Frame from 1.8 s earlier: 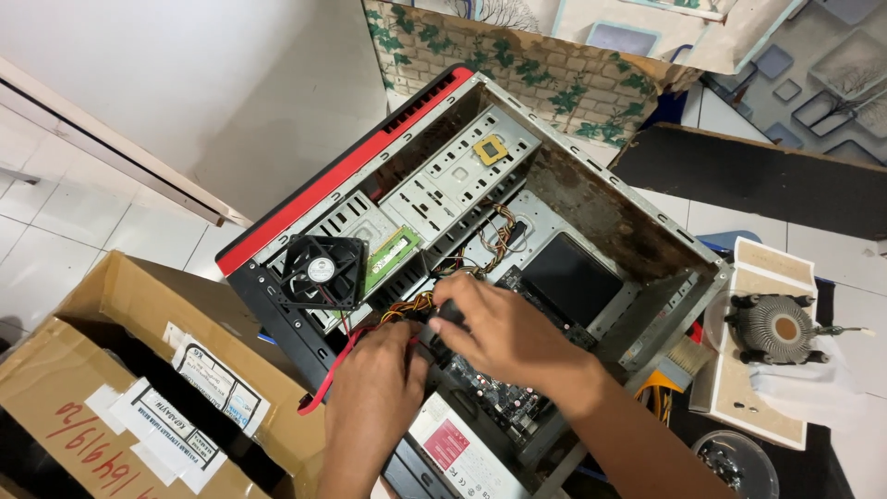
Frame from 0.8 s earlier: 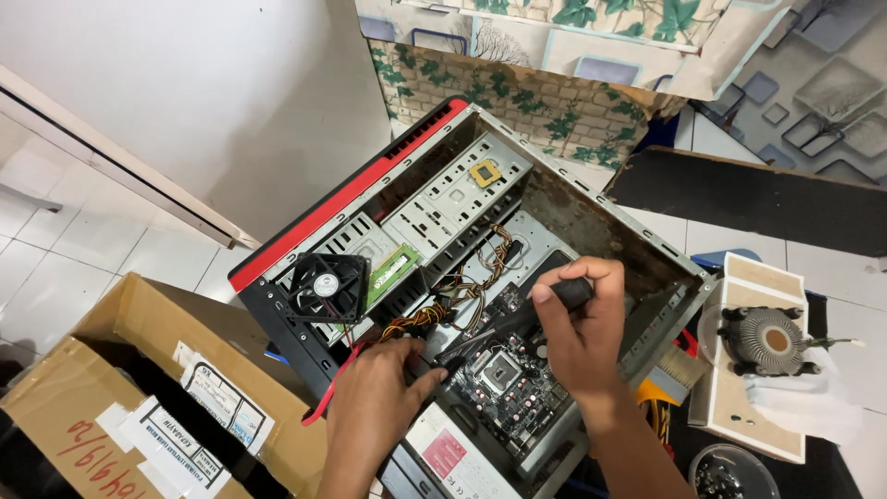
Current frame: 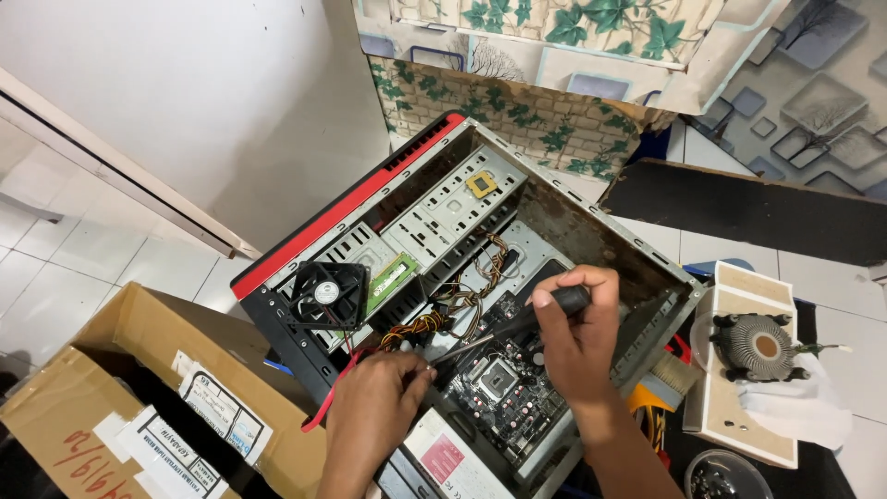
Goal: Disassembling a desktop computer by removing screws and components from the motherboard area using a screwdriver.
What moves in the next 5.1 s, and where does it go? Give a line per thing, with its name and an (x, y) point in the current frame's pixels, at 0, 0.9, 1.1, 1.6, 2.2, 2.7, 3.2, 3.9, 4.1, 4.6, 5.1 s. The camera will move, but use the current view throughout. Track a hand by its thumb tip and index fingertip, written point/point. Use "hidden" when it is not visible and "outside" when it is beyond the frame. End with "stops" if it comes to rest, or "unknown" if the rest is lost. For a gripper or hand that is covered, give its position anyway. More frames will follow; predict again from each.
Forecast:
black-handled screwdriver: (517, 324) (679, 465) outside outside outside outside outside outside outside outside outside
left hand: (430, 374)/(416, 391) (573, 469)/(572, 476) outside outside outside outside outside outside outside outside outside
right hand: (545, 294)/(561, 288) outside/(649, 457) outside outside outside outside outside outside outside outside outside

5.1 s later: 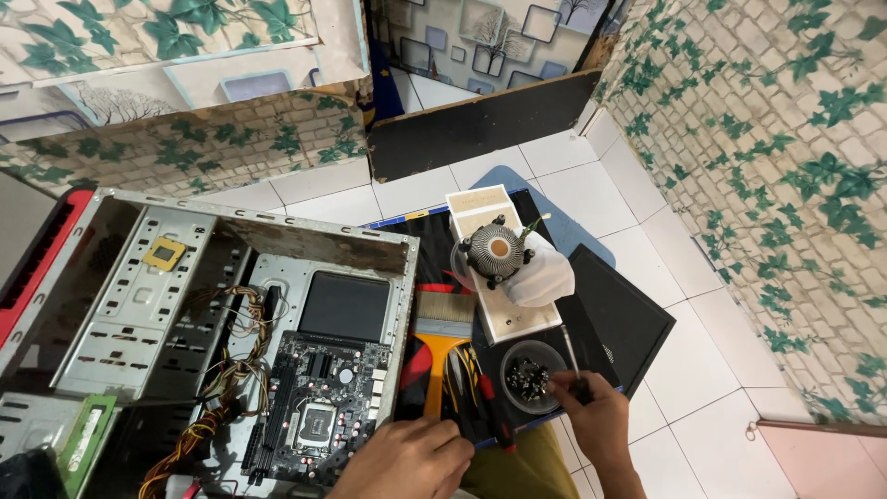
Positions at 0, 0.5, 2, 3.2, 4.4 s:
black-handled screwdriver: (578, 378) (561, 381) (558, 372) (474, 331) (307, 491)
left hand: (465, 457)/(459, 462) (463, 454)/(457, 463) (461, 468)/(457, 466) outside (289, 393)/(296, 398)
right hand: (551, 387)/(556, 381) (547, 384)/(549, 379) (550, 384)/(555, 372) (485, 352)/(482, 305) outside/(318, 472)

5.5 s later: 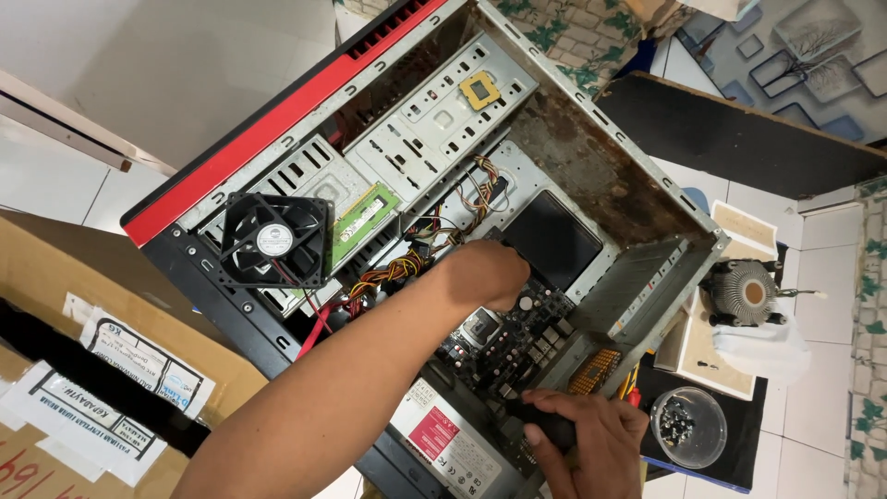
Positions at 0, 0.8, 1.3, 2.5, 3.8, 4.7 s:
black-handled screwdriver: (527, 413) (510, 462) hidden hidden hidden (526, 423)
left hand: (489, 290)/(497, 290) (487, 286)/(486, 297) (502, 283)/(501, 275) (506, 287)/(526, 273) stops
right hand: (529, 423)/(538, 403) (492, 452)/(501, 435) (505, 443)/(499, 429) (522, 476)/(518, 471) (532, 454)/(532, 424) (525, 430)/(522, 407)

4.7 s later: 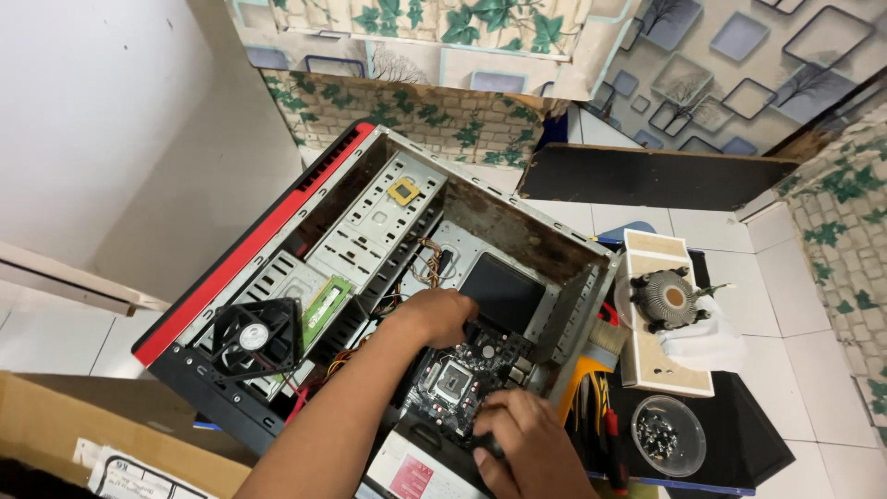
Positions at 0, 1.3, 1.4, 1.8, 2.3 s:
right hand: (476, 447)/(480, 433) (465, 465)/(458, 425) (461, 461)/(455, 417) (477, 434)/(484, 413) (467, 468)/(457, 450)

